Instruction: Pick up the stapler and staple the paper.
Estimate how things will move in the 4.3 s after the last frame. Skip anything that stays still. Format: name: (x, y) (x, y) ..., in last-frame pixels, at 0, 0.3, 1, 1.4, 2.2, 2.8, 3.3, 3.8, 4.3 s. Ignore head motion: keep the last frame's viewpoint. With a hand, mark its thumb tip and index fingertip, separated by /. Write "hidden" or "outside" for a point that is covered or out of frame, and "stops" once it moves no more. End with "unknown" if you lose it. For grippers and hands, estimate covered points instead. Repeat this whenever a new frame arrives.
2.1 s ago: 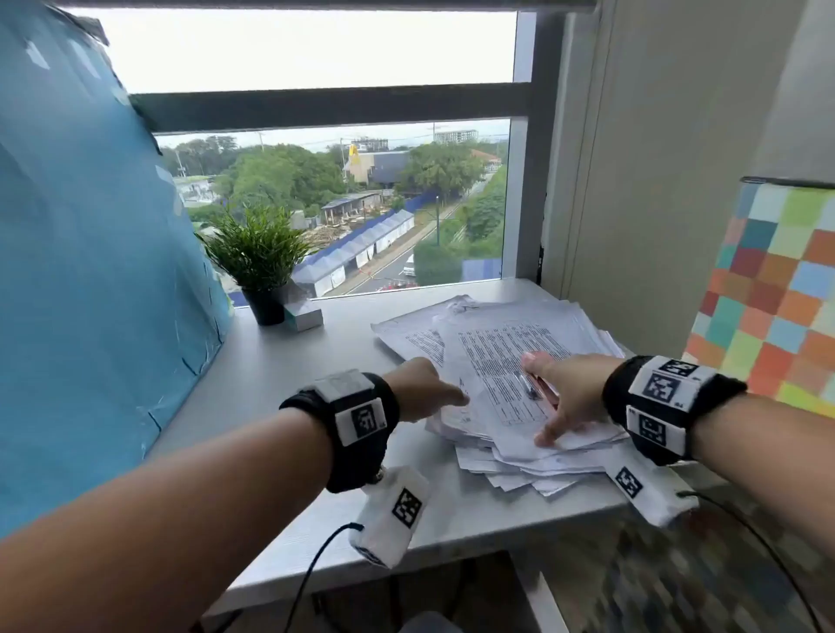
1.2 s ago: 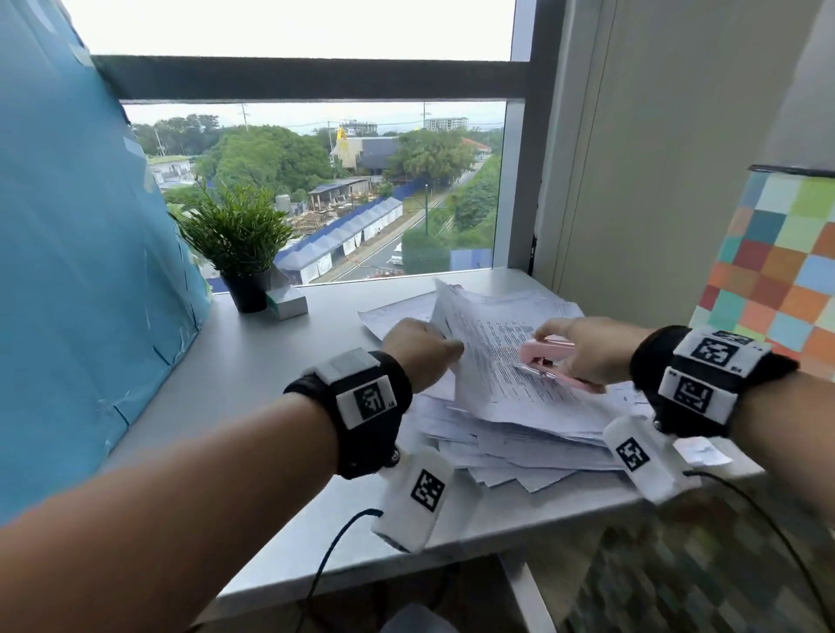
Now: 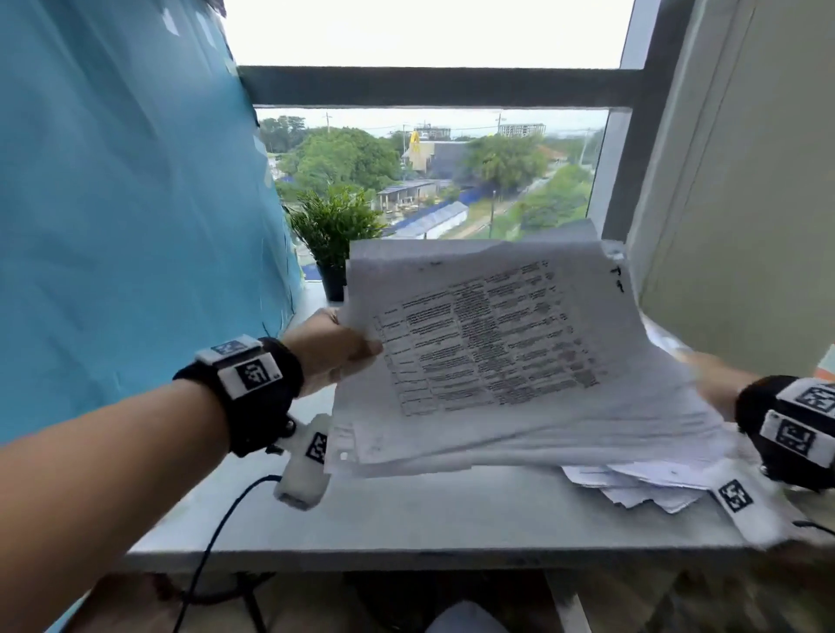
pink stapler: (679, 317) (687, 301) (413, 419) (392, 431) (368, 434) (369, 460) (385, 425) (411, 430) (442, 420)
stack of printed sheets: (496, 350) (488, 420) (461, 457) (455, 460) (456, 463) (456, 470) (457, 465) (455, 465) (467, 456)
left hand: (375, 355)/(387, 340) (378, 407)/(376, 398) (357, 502)/(377, 394) (369, 498)/(379, 395) (371, 509)/(373, 458) (373, 497)/(380, 470) (368, 500)/(381, 406) (368, 498)/(386, 405) (364, 504)/(379, 392)
right hand: (678, 377)/(686, 394) (664, 315)/(695, 335) (410, 444)/(410, 414) (380, 457)/(377, 427) (352, 460)/(366, 413) (360, 444)/(357, 427) (359, 450)/(376, 415) (355, 446)/(364, 426) (393, 438)/(405, 422)

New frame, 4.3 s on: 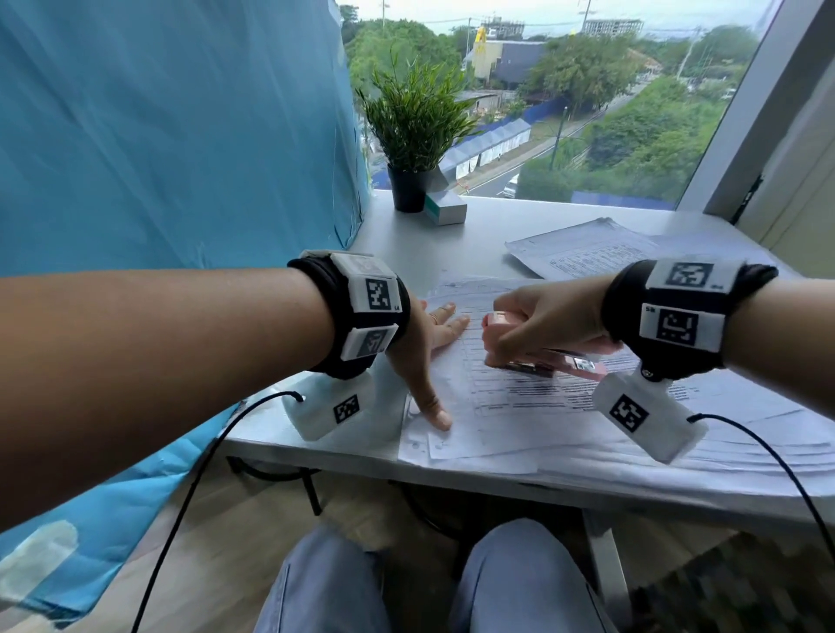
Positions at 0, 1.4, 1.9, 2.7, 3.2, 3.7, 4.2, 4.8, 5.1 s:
pink stapler: (538, 348) hidden (607, 348) (607, 348) (607, 348) (607, 348) (607, 348) (486, 313) (459, 306)
stack of printed sheets: (568, 389) (571, 391) (557, 375) hidden hidden hidden (550, 391) (547, 386) (545, 380)
left hand: (450, 423)/(463, 311) (466, 413)/(470, 311) (472, 426)/(429, 351) unknown
right hand: (484, 360)/(499, 345) (497, 400)/(490, 391) (688, 458)/(694, 466) unknown

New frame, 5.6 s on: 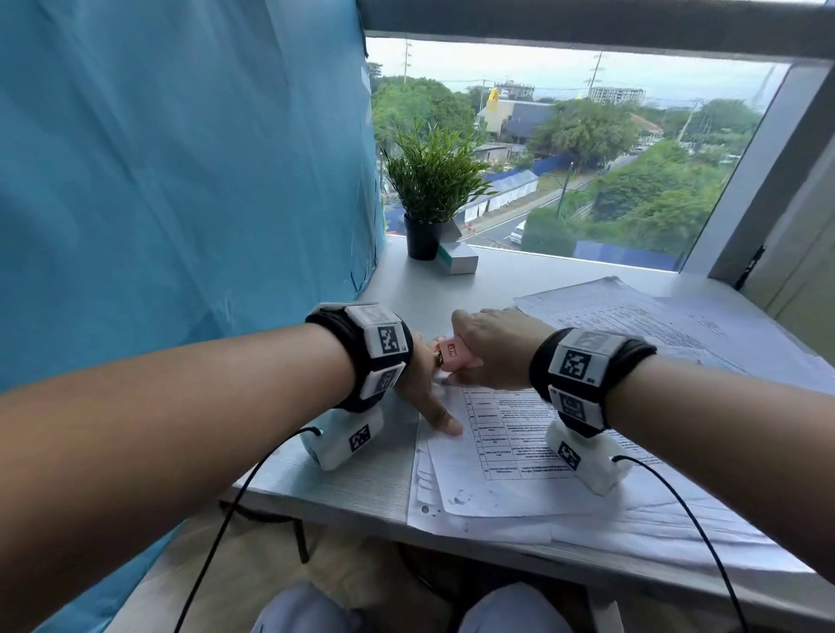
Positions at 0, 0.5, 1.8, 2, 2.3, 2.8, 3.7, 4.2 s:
pink stapler: (457, 355) (445, 371) (482, 367) (492, 370) (494, 367) (498, 362) (469, 363) (531, 362)
stack of printed sheets: (555, 437) (553, 441) (567, 447) (569, 453) (565, 444) (565, 444) (570, 453) (573, 443)
left hand: (460, 432)/(464, 367) (461, 427)/(449, 389) (465, 417)/(460, 351) (467, 415)/(470, 357) (464, 416)/(449, 363) (466, 413)/(457, 357) (465, 421)/(465, 364) (464, 420)/(455, 346)
right hand: (446, 378)/(461, 339) (442, 380)/(440, 337) (452, 384)/(468, 357) (455, 384)/(467, 356) (453, 377)/(470, 362) (457, 375)/(472, 366) (453, 382)/(469, 355) (485, 378)/(502, 357)

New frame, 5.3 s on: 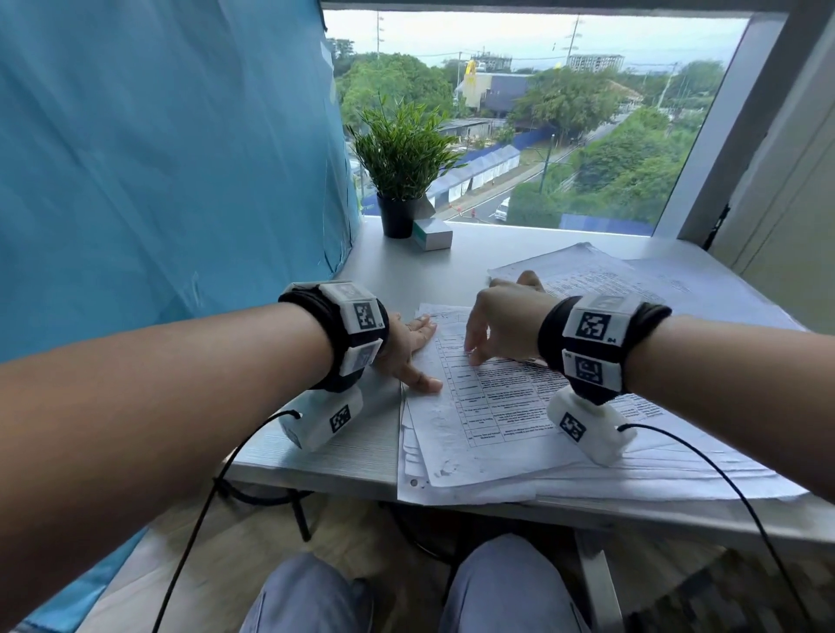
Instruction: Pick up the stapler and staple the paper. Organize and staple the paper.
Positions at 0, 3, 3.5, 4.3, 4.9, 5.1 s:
pink stapler: hidden (534, 338) (534, 338) (561, 340) outside outside
stack of printed sheets: (541, 405) (485, 379) (523, 406) (510, 371) (469, 224) (495, 171)
left hand: (440, 385)/(429, 319) (371, 386)/(371, 348) (454, 387)/(428, 373) (435, 303)/(438, 308) (431, 44)/(424, 70) outside
right hand: (466, 356)/(465, 345) outside (562, 399)/(551, 311) (564, 362)/(575, 343) (550, 217)/(584, 240) (579, 157)/(580, 161)

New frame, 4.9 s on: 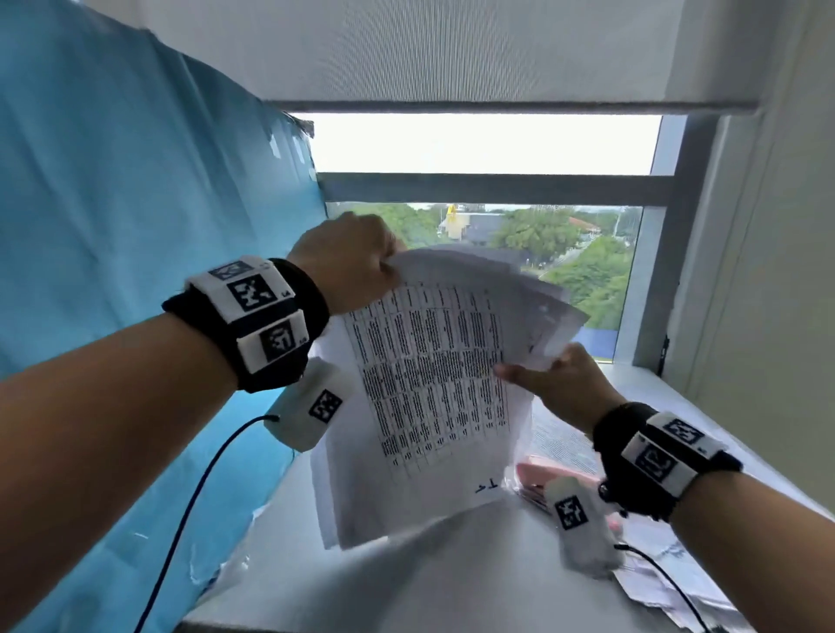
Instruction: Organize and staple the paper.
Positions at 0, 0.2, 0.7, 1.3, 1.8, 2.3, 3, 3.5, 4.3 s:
pink stapler: (555, 486) (555, 486) (555, 486) (555, 486) (555, 486) (555, 486) (555, 486) (555, 486) (554, 439)
stack of printed sheets: (431, 385) (447, 342) (443, 353) (447, 356) (445, 365) (440, 354) (435, 377) (442, 379) (441, 531)
left hand: (396, 269)/(392, 283) (386, 213)/(355, 181) (404, 360)/(399, 348) (420, 324)/(412, 297) (409, 261)/(405, 223) (393, 302)/(393, 293) (409, 349)/(388, 337) (409, 373)/(409, 366) (399, 464)/(403, 474)
right hand: (495, 375)/(520, 396) (512, 330)/(514, 332) (503, 331)/(517, 322) (516, 270)/(572, 245) (509, 227)/(529, 213) (492, 283)/(497, 279) (490, 344)/(488, 341) (517, 335)/(506, 341) (572, 456)/(578, 469)

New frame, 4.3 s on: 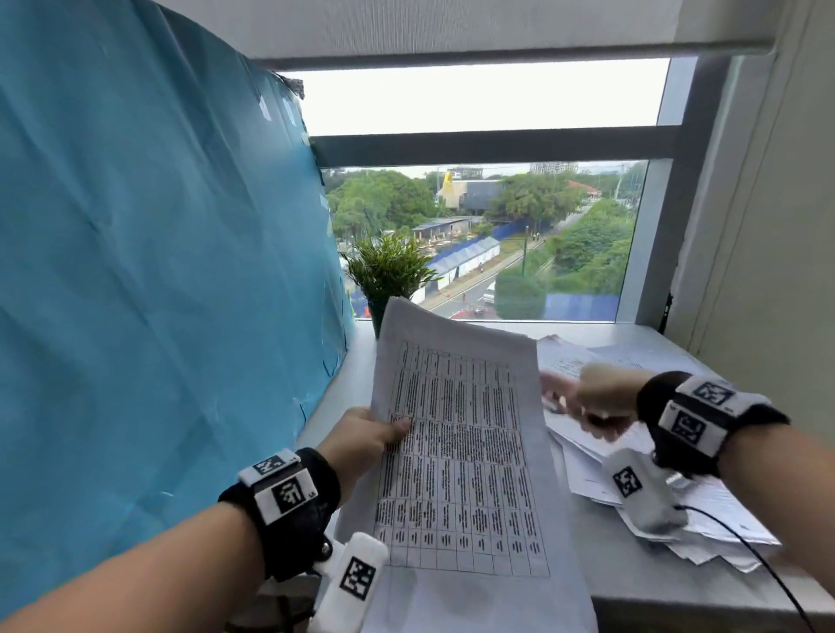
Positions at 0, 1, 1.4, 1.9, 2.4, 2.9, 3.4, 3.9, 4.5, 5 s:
pink stapler: (561, 392) (516, 245) (545, 234) (525, 478) (535, 485) (535, 485) (535, 485) (535, 485) (535, 485) (546, 468)
stack of printed sheets: (463, 457) (524, 481) (455, 433) (400, 416) (450, 413) stops
stack of printed sheets marked IT: (587, 363) (587, 363) (587, 363) (587, 363) (587, 363) (594, 388) (602, 381) (591, 370) (578, 350) (565, 325)
left hand: (409, 422)/(413, 431) (470, 428)/(464, 446) (413, 386)/(418, 400) (356, 387)/(339, 370) (439, 475)/(441, 415) (446, 466)/(448, 425) (458, 407)/(465, 409) (528, 339)/(545, 372) (491, 368)/(498, 368) (439, 314)/(467, 295)
right hand: (577, 410)/(583, 421) (508, 219)/(492, 260) (530, 207)/(532, 239) (500, 494)/(510, 471) (521, 421)/(549, 417) (590, 456)/(610, 434) (586, 386)/(603, 400) (533, 339)/(534, 348) (509, 399)/(508, 396) (547, 465)/(527, 454)

